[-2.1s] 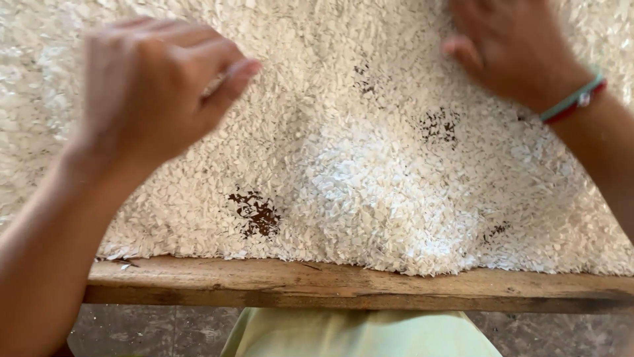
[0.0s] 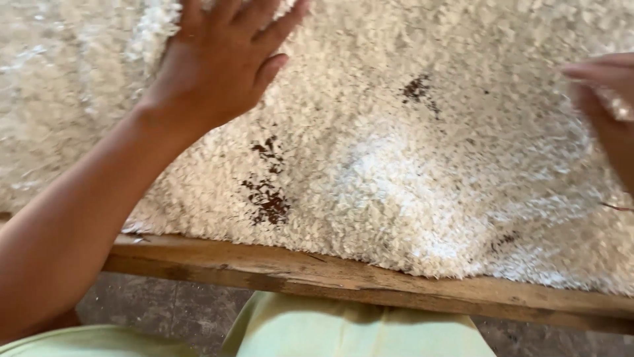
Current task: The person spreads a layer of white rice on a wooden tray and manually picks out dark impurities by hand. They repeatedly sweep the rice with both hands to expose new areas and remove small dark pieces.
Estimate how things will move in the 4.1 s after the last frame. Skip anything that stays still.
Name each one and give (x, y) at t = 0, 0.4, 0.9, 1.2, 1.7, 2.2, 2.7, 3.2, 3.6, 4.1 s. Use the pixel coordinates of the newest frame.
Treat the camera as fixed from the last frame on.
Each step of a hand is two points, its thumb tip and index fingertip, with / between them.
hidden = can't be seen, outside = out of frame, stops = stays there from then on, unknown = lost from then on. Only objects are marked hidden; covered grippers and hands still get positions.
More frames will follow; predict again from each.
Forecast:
small dark impurity: (486, 92) (486, 92) (495, 91) (500, 90) (509, 88) (513, 91) (528, 93) hidden hidden hidden
left hand: (289, 57)/outside (294, 31)/(308, 7) (290, 31)/(302, 4) (295, 38)/(304, 14) (298, 43)/(310, 17) (299, 41)/(309, 16) (363, 78)/(381, 69) (565, 47)/(566, 70) (537, 59)/(595, 78) (529, 65)/(587, 86)
right hand: (571, 85)/(565, 68) (482, 102)/(489, 82) (483, 99)/(488, 85) (497, 97)/(504, 83) (516, 94)/(516, 87) (523, 92)/(518, 84) (537, 96)/(522, 96) (586, 91)/(583, 79) (584, 120)/(587, 99) (568, 128)/(575, 105)

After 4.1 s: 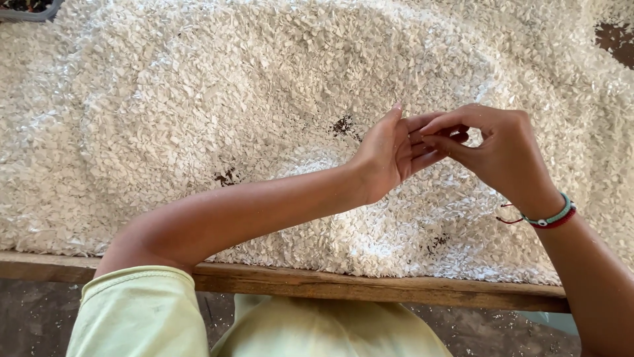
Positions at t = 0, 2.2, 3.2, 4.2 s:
layer of white rice: (312, 137) (312, 137) (319, 182) (312, 186)
left hand: (399, 107)/(444, 118) outside/(1, 56) (184, 103)/(200, 103) (183, 100)/(196, 106)
right hand: (430, 145)/(427, 128) (321, 67)/(347, 72) (344, 230)/(320, 166) (310, 194)/(285, 138)

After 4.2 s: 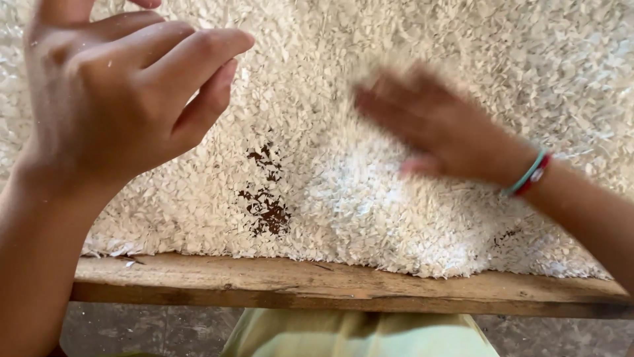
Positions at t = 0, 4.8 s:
left hand: (221, 41)/(240, 51) (268, 57)/outside
right hand: (395, 182)/(353, 98) (440, 220)/(398, 154)

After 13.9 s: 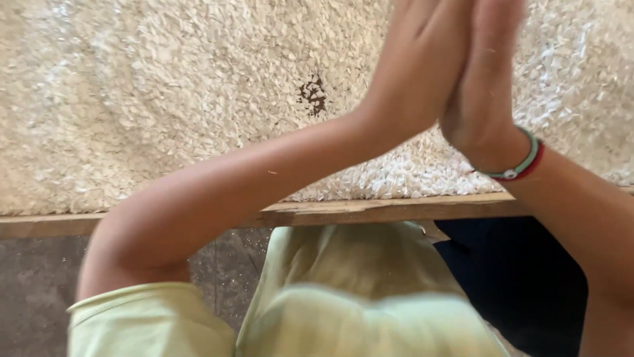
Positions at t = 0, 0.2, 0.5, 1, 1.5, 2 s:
layer of white rice: (332, 94) (332, 94) (332, 94) (345, 49) (348, 42) (343, 40)
left hand: outside (455, 30)/outside (427, 189)/(451, 193) (403, 137)/(441, 109) (426, 176)/(429, 172) (416, 174)/(421, 169)
right hand: (330, 53)/(262, 42) (442, 69)/outside (526, 50)/(517, 19) (526, 56)/outside (509, 61)/outside (510, 53)/outside

